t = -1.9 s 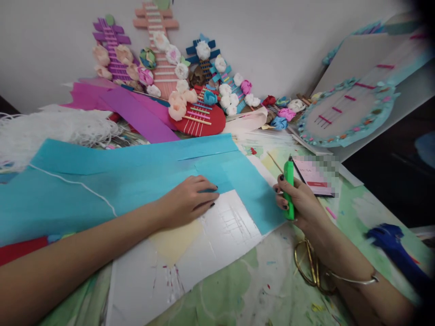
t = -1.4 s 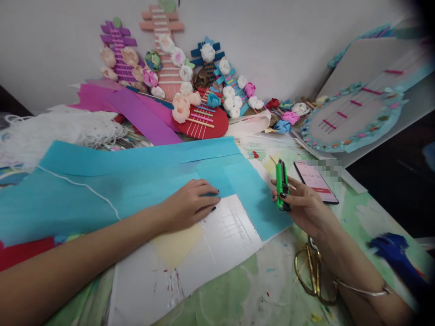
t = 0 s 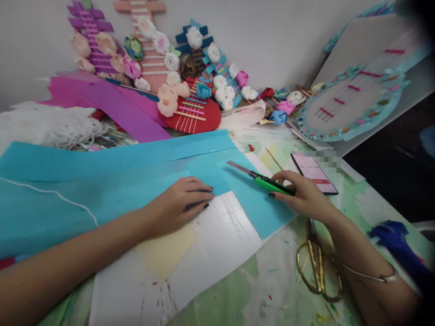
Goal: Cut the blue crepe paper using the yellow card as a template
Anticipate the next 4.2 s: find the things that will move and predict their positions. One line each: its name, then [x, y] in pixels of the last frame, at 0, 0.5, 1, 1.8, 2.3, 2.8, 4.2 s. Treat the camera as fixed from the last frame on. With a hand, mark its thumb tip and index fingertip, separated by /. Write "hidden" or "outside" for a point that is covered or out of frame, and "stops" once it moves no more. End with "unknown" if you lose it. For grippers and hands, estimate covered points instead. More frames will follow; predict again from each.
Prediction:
green utility knife: [268, 183] [271, 182] [272, 179] [264, 180] [261, 179] stops
left hand: [206, 202]/[216, 200] [201, 193]/[211, 196] [197, 189]/[208, 191] [220, 180]/[226, 181] [217, 178]/[229, 182] [215, 174]/[230, 181] [212, 173]/[228, 179]
right hand: [272, 192]/[273, 183] [285, 186]/[275, 178] [287, 181]/[273, 174] [275, 180]/[263, 174] stops

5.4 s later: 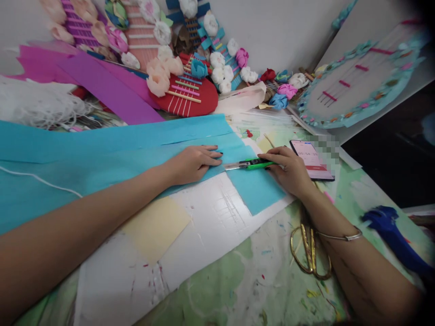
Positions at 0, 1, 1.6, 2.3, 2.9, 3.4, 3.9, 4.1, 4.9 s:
green utility knife: [256, 164] [253, 157] [248, 158] [250, 161] [255, 165] [260, 164] [255, 163] [253, 163] [262, 168]
right hand: [271, 165]/[257, 157] [266, 154]/[252, 152] [262, 158]/[247, 155] [263, 161]/[249, 158] [272, 164]/[257, 160] [277, 165]/[261, 161] [272, 163]/[257, 160] [265, 165]/[255, 160] [281, 170]/[264, 165]

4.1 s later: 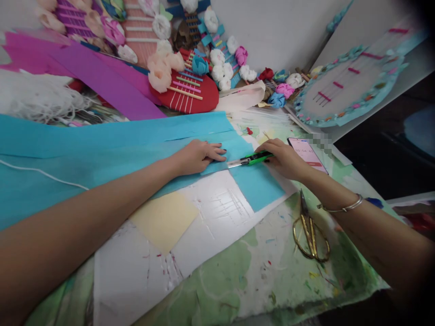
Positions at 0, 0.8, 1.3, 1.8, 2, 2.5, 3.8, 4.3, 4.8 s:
green utility knife: [255, 158] [263, 164] [258, 160] [251, 162] [254, 163] [252, 162] [249, 164] stops
right hand: [267, 160]/[257, 156] [281, 165]/[265, 161] [275, 162]/[261, 158] [270, 162]/[253, 158] [273, 164]/[256, 160] [270, 163]/[254, 158] [268, 164]/[250, 160] stops

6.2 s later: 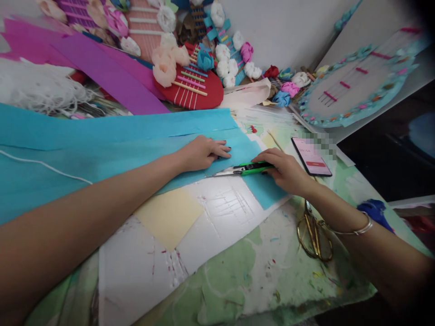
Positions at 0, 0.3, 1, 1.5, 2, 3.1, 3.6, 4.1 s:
green utility knife: [248, 168] [246, 169] [275, 157] [283, 161] [284, 161] [289, 156] stops
large blue crepe paper sheet: [123, 148] [123, 148] [123, 148] [123, 148] [123, 148] [123, 148] [136, 154] [126, 160]
small blue crepe paper piece: [218, 165] [218, 165] [218, 165] [218, 165] [223, 150] [181, 110] [188, 108] [188, 108]
left hand: [214, 155]/[231, 159] [215, 155]/[232, 159] [217, 145]/[228, 137] [206, 143]/[204, 133] [213, 132]/[210, 120] [168, 104]/[165, 95] unknown
right hand: [271, 170]/[253, 165] [265, 170]/[248, 164] [284, 168]/[277, 156] [289, 170]/[290, 159] [290, 171]/[289, 162] [283, 181]/[273, 177] [274, 188]/[264, 184] [270, 185]/[263, 177]

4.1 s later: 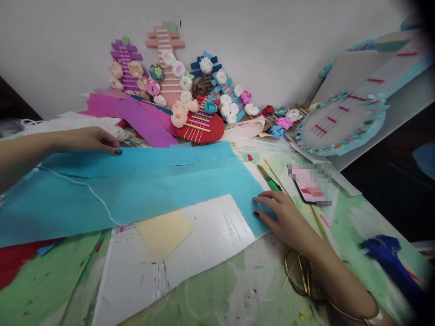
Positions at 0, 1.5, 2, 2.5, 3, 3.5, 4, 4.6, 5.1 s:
green utility knife: [272, 183] [278, 191] [297, 198] [296, 203] [282, 206] [267, 211] [268, 209] [261, 199] [260, 202]
yellow card: [164, 234] hidden [173, 264] [211, 195] [240, 209] [243, 215] [245, 216] [238, 209] [236, 211]
right hand: [258, 211]/[252, 202] [280, 199]/[280, 194] [288, 194]/[292, 190] [293, 187]/[289, 195] [284, 217]/[270, 190] [252, 209]/[256, 202] [251, 207]/[255, 198] [245, 200]/[252, 204] [246, 207]/[251, 208]

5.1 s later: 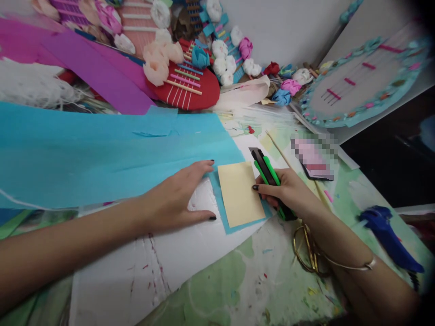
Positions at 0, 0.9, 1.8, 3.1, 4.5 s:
green utility knife: [271, 183] [276, 182] [268, 197] [277, 181] [267, 182]
yellow card: [241, 194] [241, 190] [265, 216] [240, 191] [240, 198]
left hand: [212, 210]/[214, 171] [212, 227]/[224, 212] [222, 201]/[237, 191] [214, 189]/[215, 168] [201, 193]/[219, 182]
right hand: [253, 188]/[257, 188] [257, 190]/[257, 181] [253, 205]/[250, 198] [255, 183]/[258, 182] [252, 191]/[252, 187]

